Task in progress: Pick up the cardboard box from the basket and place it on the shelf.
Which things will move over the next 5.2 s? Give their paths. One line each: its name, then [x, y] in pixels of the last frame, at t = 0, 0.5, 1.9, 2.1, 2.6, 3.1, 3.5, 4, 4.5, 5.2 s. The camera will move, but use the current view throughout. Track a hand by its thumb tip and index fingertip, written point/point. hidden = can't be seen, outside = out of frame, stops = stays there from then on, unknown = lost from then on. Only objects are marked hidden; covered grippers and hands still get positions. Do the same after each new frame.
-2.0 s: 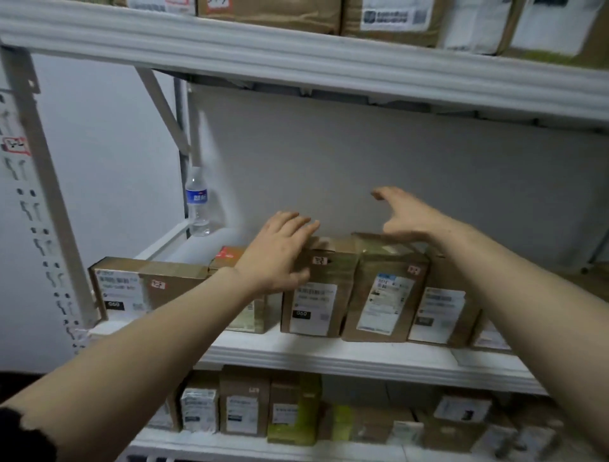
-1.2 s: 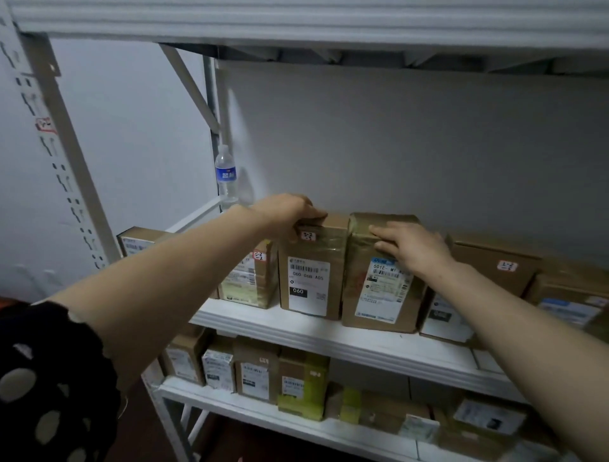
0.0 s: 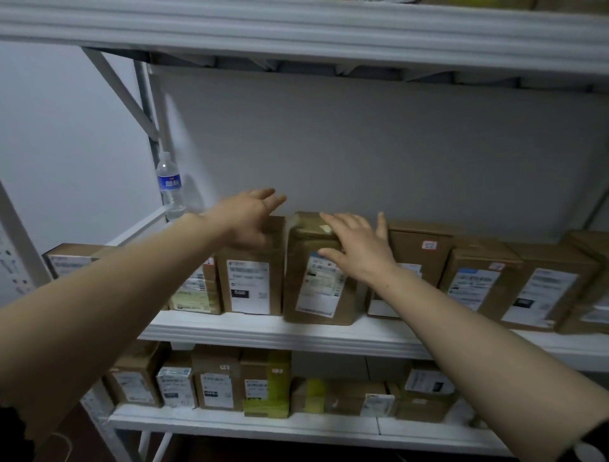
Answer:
tall plain brown box with 060 label: [411, 267] [411, 267] [394, 277] [393, 261] stops
short brown box with blue-striped label: [476, 281] [476, 281] [460, 283] [474, 271] stops
large dented brown box: [590, 281] [590, 281] [590, 281] [590, 281] [590, 281] [590, 281] [590, 281] [590, 281] outside outside
left hand: [272, 236]/[288, 188] [422, 261]/[427, 209] [392, 246]/[401, 223] [410, 248]/[408, 205] [549, 266]/[541, 224] [549, 271]/[543, 240] [528, 272]/[523, 238] [542, 281]/[523, 228] outside/[597, 219] [608, 275]/[577, 217]
right hand: [320, 245]/[321, 207] [480, 284]/[478, 222] [447, 279]/[438, 227] [448, 282]/[439, 224] [608, 253]/[579, 206] [600, 285]/[578, 230] [605, 270]/[585, 237] outside/[601, 231] outside outside

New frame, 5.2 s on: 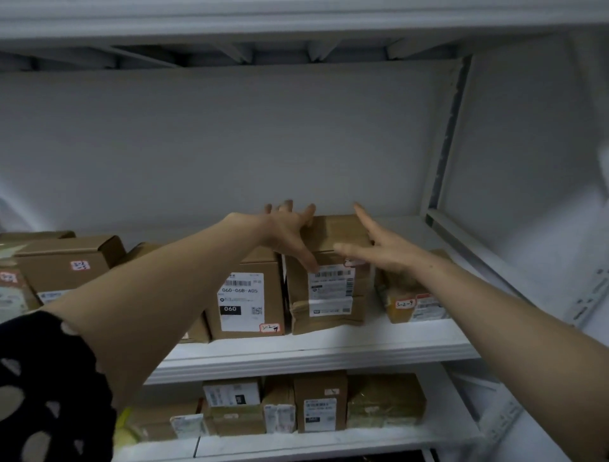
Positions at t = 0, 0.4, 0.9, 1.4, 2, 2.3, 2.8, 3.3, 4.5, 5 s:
small low brown box: [417, 295] [428, 291] [413, 292] [411, 294] [409, 327] [409, 327] hidden hidden hidden hidden
left hand: [317, 267]/[313, 202] [432, 282]/[433, 269] [404, 292]/[405, 295] [397, 299]/[396, 298] [354, 195]/[377, 158] [220, 92]/[248, 50] outside outside outside outside
right hand: [330, 245]/[351, 199] [454, 271]/[464, 263] [438, 275]/[441, 277] [433, 272]/[440, 265] [401, 170]/[394, 150] [292, 35]/[288, 16] outside outside outside outside

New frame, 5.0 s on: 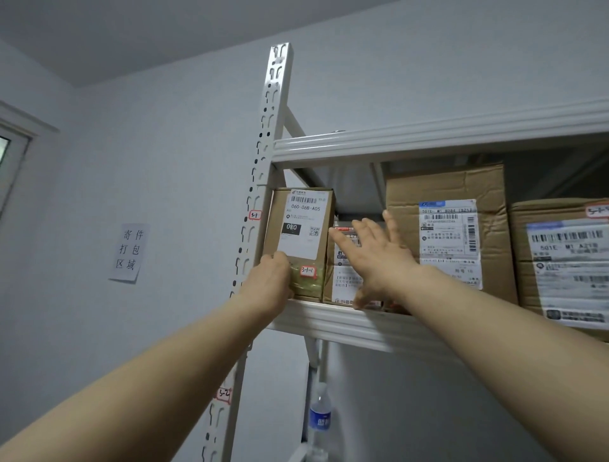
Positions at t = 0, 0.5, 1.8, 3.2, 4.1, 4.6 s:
left hand: [286, 291]/[281, 266] [277, 283]/[276, 265] [502, 191]/[479, 156] outside outside outside
right hand: [349, 300]/[331, 220] [355, 294]/[331, 231] [566, 212]/[571, 196] outside outside outside

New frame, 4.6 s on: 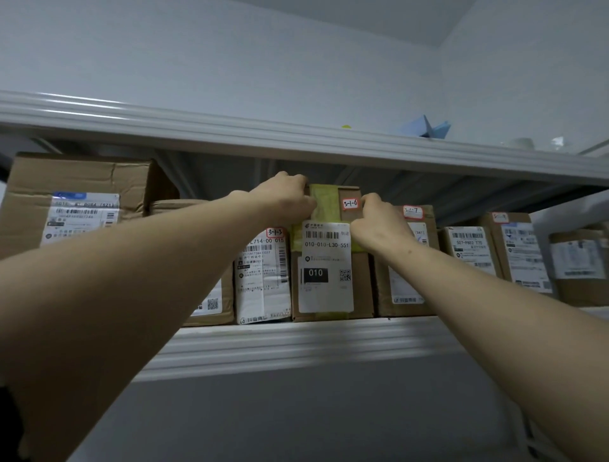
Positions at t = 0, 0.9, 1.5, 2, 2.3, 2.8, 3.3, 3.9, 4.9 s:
box with yellow tape and 010 label: [331, 253] [329, 227] stops
brown box with check-marked label, tag 7: [407, 262] [401, 262] [395, 262] [394, 238] stops
small brown box, tag 3-1-8: [470, 255] [470, 255] [470, 255] [470, 255] [478, 268] [457, 269] stops
tall brown box, tag 3-1-9: [519, 255] [519, 255] [519, 255] [519, 255] [519, 255] [519, 255] [524, 262] [504, 262] [542, 260]
left hand: [309, 198]/[304, 180] [425, 209]/[404, 207] [429, 200]/[414, 185] [479, 232]/[466, 211] [485, 227]/[472, 223] [463, 230]/[450, 226] [508, 209]/[495, 187] [498, 215]/[488, 221] outside/[572, 245]
right hand: [355, 223]/[360, 202] [464, 280]/[470, 285] [465, 278]/[447, 263] [538, 261]/[515, 243] [524, 282]/[506, 277] [489, 288]/[478, 287] [551, 252]/[550, 226] [520, 296]/[500, 284] outside

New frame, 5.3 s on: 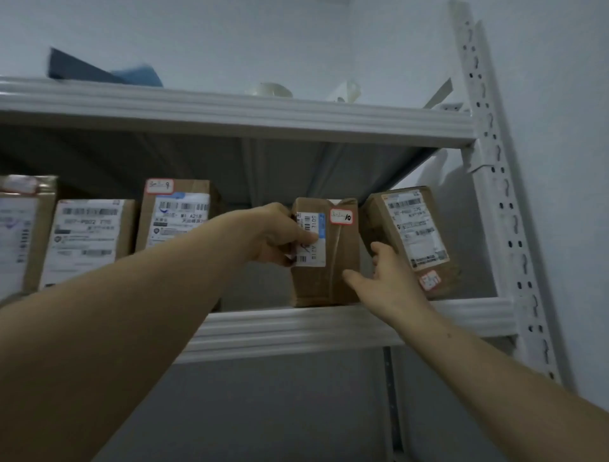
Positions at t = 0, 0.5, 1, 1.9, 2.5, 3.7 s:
brown box with sideways label, tag 10: [325, 252] [256, 254] [237, 256] [243, 252] stops
crumpled brown box, tag 3-1-11: [411, 241] [411, 241] [411, 241] [369, 242] [318, 244] [317, 240]
left hand: [315, 241]/[314, 236] [249, 196]/[256, 161] [243, 199]/[242, 203] [345, 239]/[333, 235] [257, 245]/[252, 179] [271, 248]/[266, 161]
right hand: [339, 269]/[366, 238] [259, 290]/[278, 265] [237, 287]/[258, 264] [369, 280]/[371, 261] [324, 281]/[337, 284] [323, 257]/[336, 274]

